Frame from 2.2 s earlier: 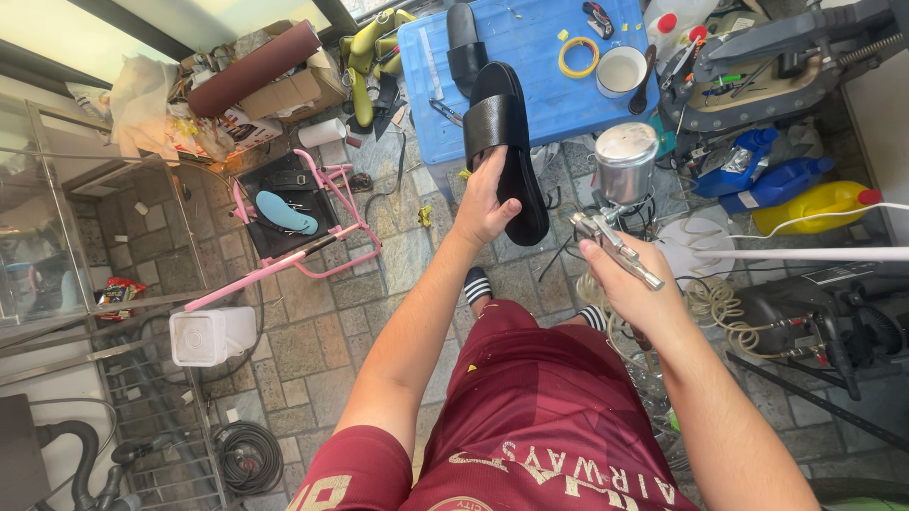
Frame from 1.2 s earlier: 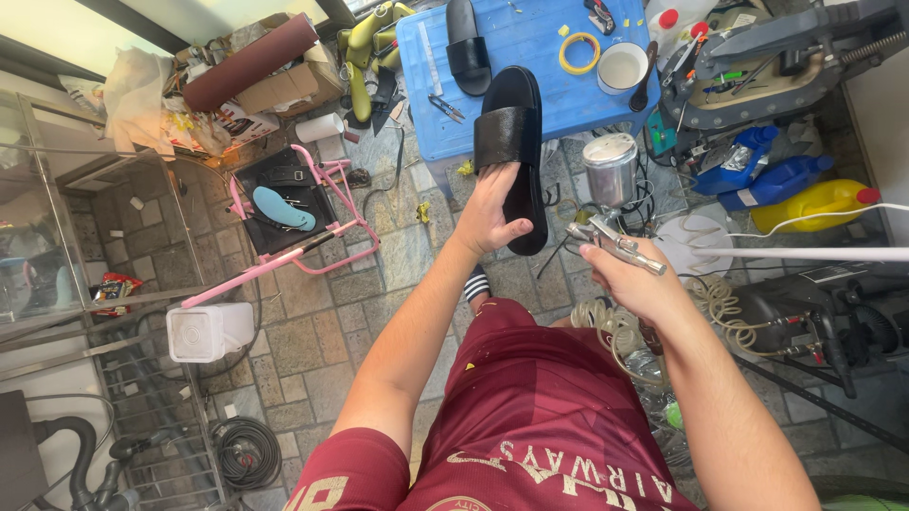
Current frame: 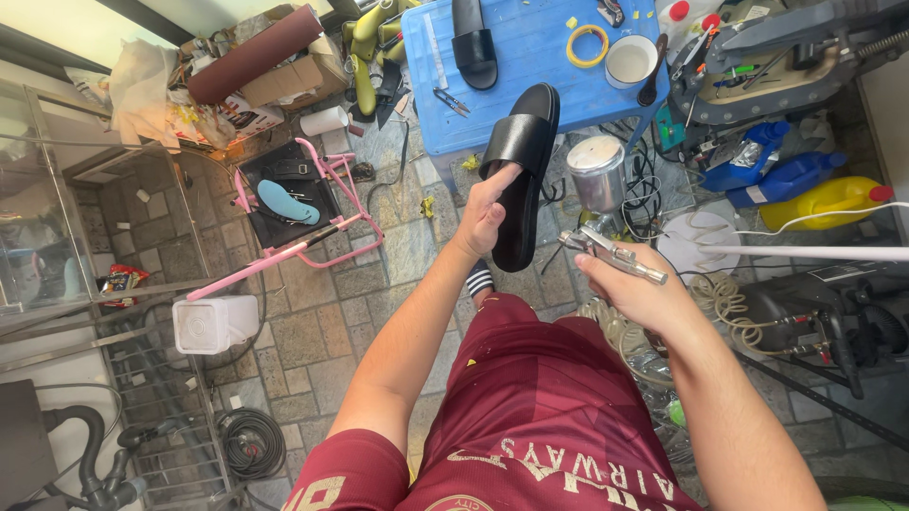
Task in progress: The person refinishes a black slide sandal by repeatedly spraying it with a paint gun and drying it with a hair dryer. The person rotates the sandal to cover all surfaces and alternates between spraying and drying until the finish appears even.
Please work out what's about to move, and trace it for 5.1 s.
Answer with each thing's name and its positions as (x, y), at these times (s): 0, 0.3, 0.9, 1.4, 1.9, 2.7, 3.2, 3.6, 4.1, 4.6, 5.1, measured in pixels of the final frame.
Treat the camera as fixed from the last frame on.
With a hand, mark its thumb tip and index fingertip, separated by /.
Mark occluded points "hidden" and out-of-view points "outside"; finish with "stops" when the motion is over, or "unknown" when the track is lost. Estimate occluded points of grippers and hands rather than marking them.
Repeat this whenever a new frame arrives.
black slide sandal: (523, 170) (524, 174) (520, 169) (524, 194) (535, 207) (550, 207) (511, 182) (514, 181) (512, 173) (508, 215) (526, 235)
metal paint spray gun: (599, 220) (613, 204) (635, 212) (666, 196) (704, 188) (675, 203) (638, 231) (655, 201) (631, 221) (621, 228) (646, 207)
left hand: (497, 208)/(518, 165) (501, 209)/(520, 168) (458, 185)/(515, 162) (451, 201)/(514, 194) (483, 206)/(517, 217) (492, 171)/(532, 185) (481, 150)/(516, 163) (499, 160)/(512, 163) (499, 161)/(512, 169) (501, 150)/(510, 206) (535, 202)/(526, 231)
right hand: (581, 259)/(595, 284) (585, 242)/(596, 268) (605, 252)/(606, 273) (628, 226)/(631, 248) (641, 204)/(651, 210) (608, 230)/(627, 232) (624, 266)/(637, 288) (624, 240)/(631, 263) (610, 255)/(619, 280) (611, 265)/(629, 286) (622, 243)/(632, 265)

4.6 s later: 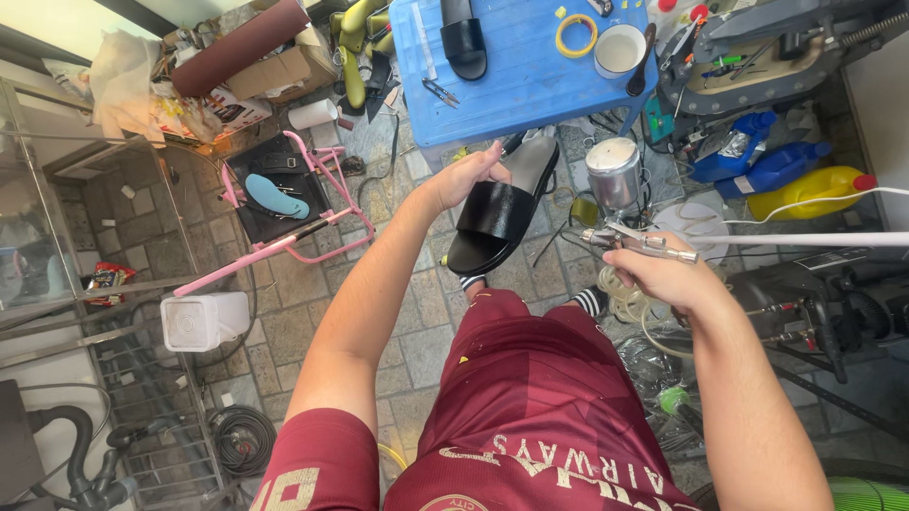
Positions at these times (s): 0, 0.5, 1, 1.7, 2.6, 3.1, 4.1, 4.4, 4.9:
black slide sandal: (504, 207) (522, 227) (530, 229) (526, 240) (503, 182) (498, 162) (535, 210) (535, 212) (564, 206)
metal paint spray gun: (619, 220) (644, 199) (655, 192) (654, 177) (657, 184) (623, 206) outside outside outside
left hand: (497, 141)/(507, 198) (531, 194)/(522, 223) (535, 215)/(500, 218) (535, 257)/(514, 255) (420, 185)/(479, 153) (422, 192)/(483, 161) (483, 202)/(511, 205) (485, 207)/(512, 205) (513, 193)/(538, 200)
right hand: (609, 257)/(626, 279) (620, 235)/(630, 258) (625, 226)/(633, 245) (635, 208)/(642, 223) (626, 210)/(627, 231) (594, 235)/(599, 256) outside outside outside

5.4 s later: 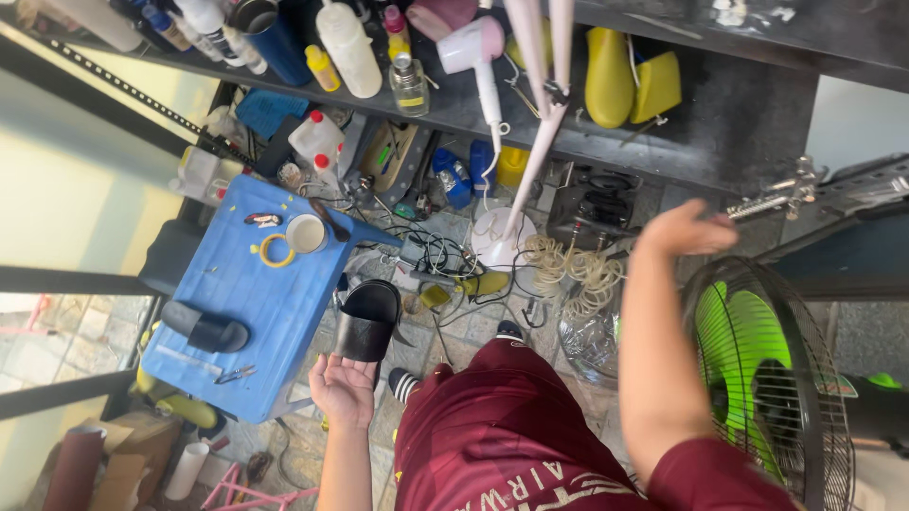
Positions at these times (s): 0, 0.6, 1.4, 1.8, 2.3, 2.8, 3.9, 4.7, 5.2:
black slide sandal: (368, 322) (346, 423) (334, 440) (327, 448) (333, 458) (348, 450) (354, 441) (352, 432) (350, 428)
pink and white hair dryer: (474, 54) (486, 57) (476, 211) (417, 269) (362, 327) (345, 342) (349, 361) (346, 385) (344, 383)
left hand: (321, 356)/(348, 339) (329, 445)/(337, 420) (313, 420)/(330, 437) (284, 453)/(328, 438) (262, 479)/(330, 434) (271, 470)/(339, 425) (278, 459)/(344, 414) (281, 445)/(339, 407) (283, 440)/(338, 402)
right hand: (688, 201)/(709, 212) (507, 105)/(515, 81) (488, 258)/(481, 242) (443, 293)/(441, 277) (388, 348)/(378, 323) (375, 360)/(364, 337) (388, 373)/(371, 351) (388, 387)/(368, 364) (388, 390)/(369, 366)

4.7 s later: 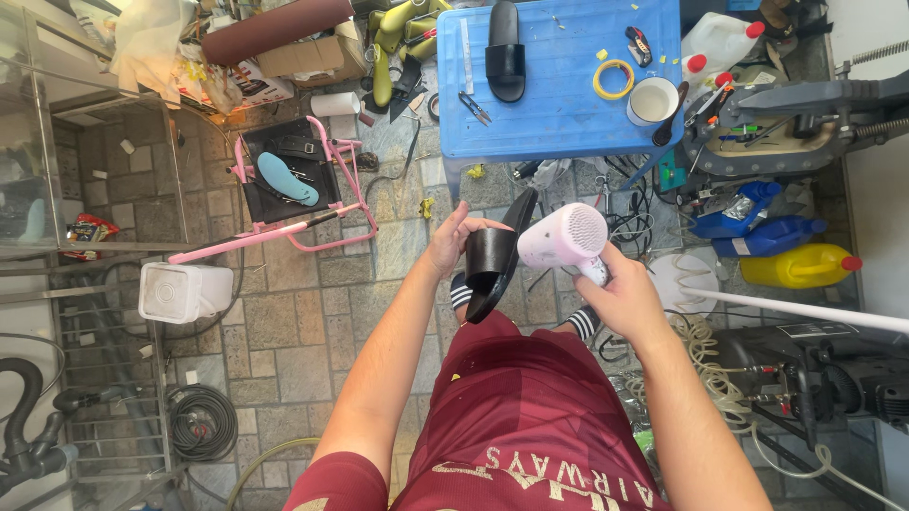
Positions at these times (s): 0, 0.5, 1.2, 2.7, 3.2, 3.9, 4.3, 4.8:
black slide sandal: (497, 255) (497, 251) (500, 255) (507, 260) (501, 252) (491, 239) stops
pink and white hair dryer: (565, 238) (563, 235) (570, 231) (589, 207) (571, 249) (576, 257) (577, 238) (595, 239)
left hand: (460, 199)/(508, 229) (461, 197)/(510, 225) (445, 191)/(510, 225) (465, 198)/(519, 236) (461, 192)/(510, 224) (454, 189)/(488, 208) (459, 190)/(494, 208) (482, 204)/(497, 215)
right hand: (578, 278)/(586, 246) (573, 279)/(580, 246) (576, 271)/(573, 241) (582, 244)/(596, 217) (578, 284)/(578, 258) (581, 285)/(582, 259) (577, 272)/(580, 250) (595, 270)/(596, 246)

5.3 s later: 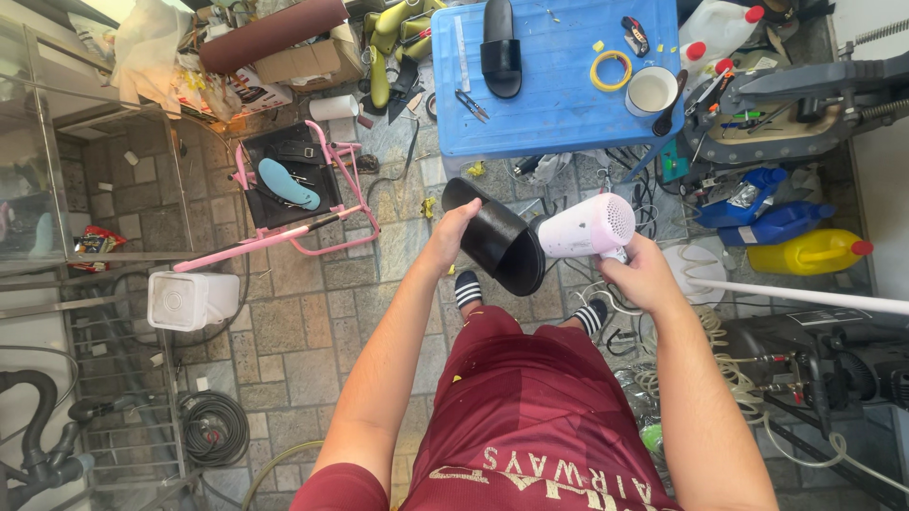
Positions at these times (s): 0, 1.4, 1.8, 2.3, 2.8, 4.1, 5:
pink and white hair dryer: (588, 230) (600, 221) (593, 228) (596, 240) (588, 223) (588, 242) (569, 255)
left hand: (469, 203)/(484, 202) (462, 201)/(472, 205) (460, 190)/(476, 204) (457, 188)/(488, 206) (473, 195)/(492, 214) (448, 187)/(484, 210) (430, 193)/(480, 201)
right hand: (602, 261)/(595, 243) (602, 254)/(598, 242) (611, 254)/(595, 243) (612, 269)/(600, 259) (609, 240)/(593, 241) (592, 273)/(592, 252) (554, 300)/(577, 257)

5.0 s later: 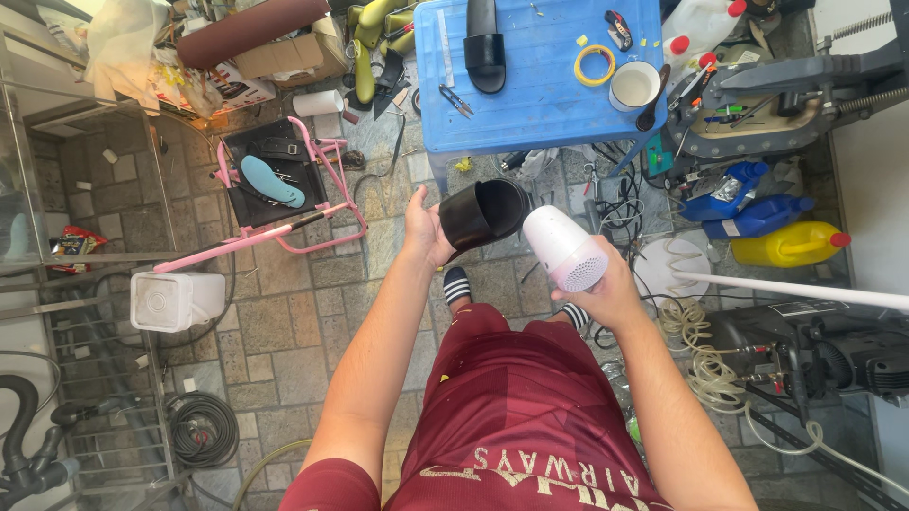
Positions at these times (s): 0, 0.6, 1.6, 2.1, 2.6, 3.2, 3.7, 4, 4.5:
black slide sandal: (479, 217) (478, 215) (480, 214) (479, 214) (477, 213) (477, 212) (483, 220) (518, 229) (531, 227)
pink and white hair dryer: (564, 250) (545, 268) (556, 241) (572, 235) (581, 238) (585, 239) (616, 216) (618, 213) (644, 201)
left hand: (422, 187)/(473, 194) (418, 190)/(467, 195) (419, 193)/(466, 195) (418, 193)/(465, 196) (416, 196)/(463, 196) (417, 195)/(464, 194) (433, 197)/(476, 199) (460, 212)/(500, 214) (458, 217)/(514, 218)
right hand: (549, 296)/(571, 252) (537, 312)/(551, 268) (540, 278)/(564, 244) (559, 273)/(574, 241) (554, 274)/(568, 244) (563, 261)/(576, 234) (564, 230)/(590, 208) (555, 225)/(593, 204) (583, 214)/(609, 203)

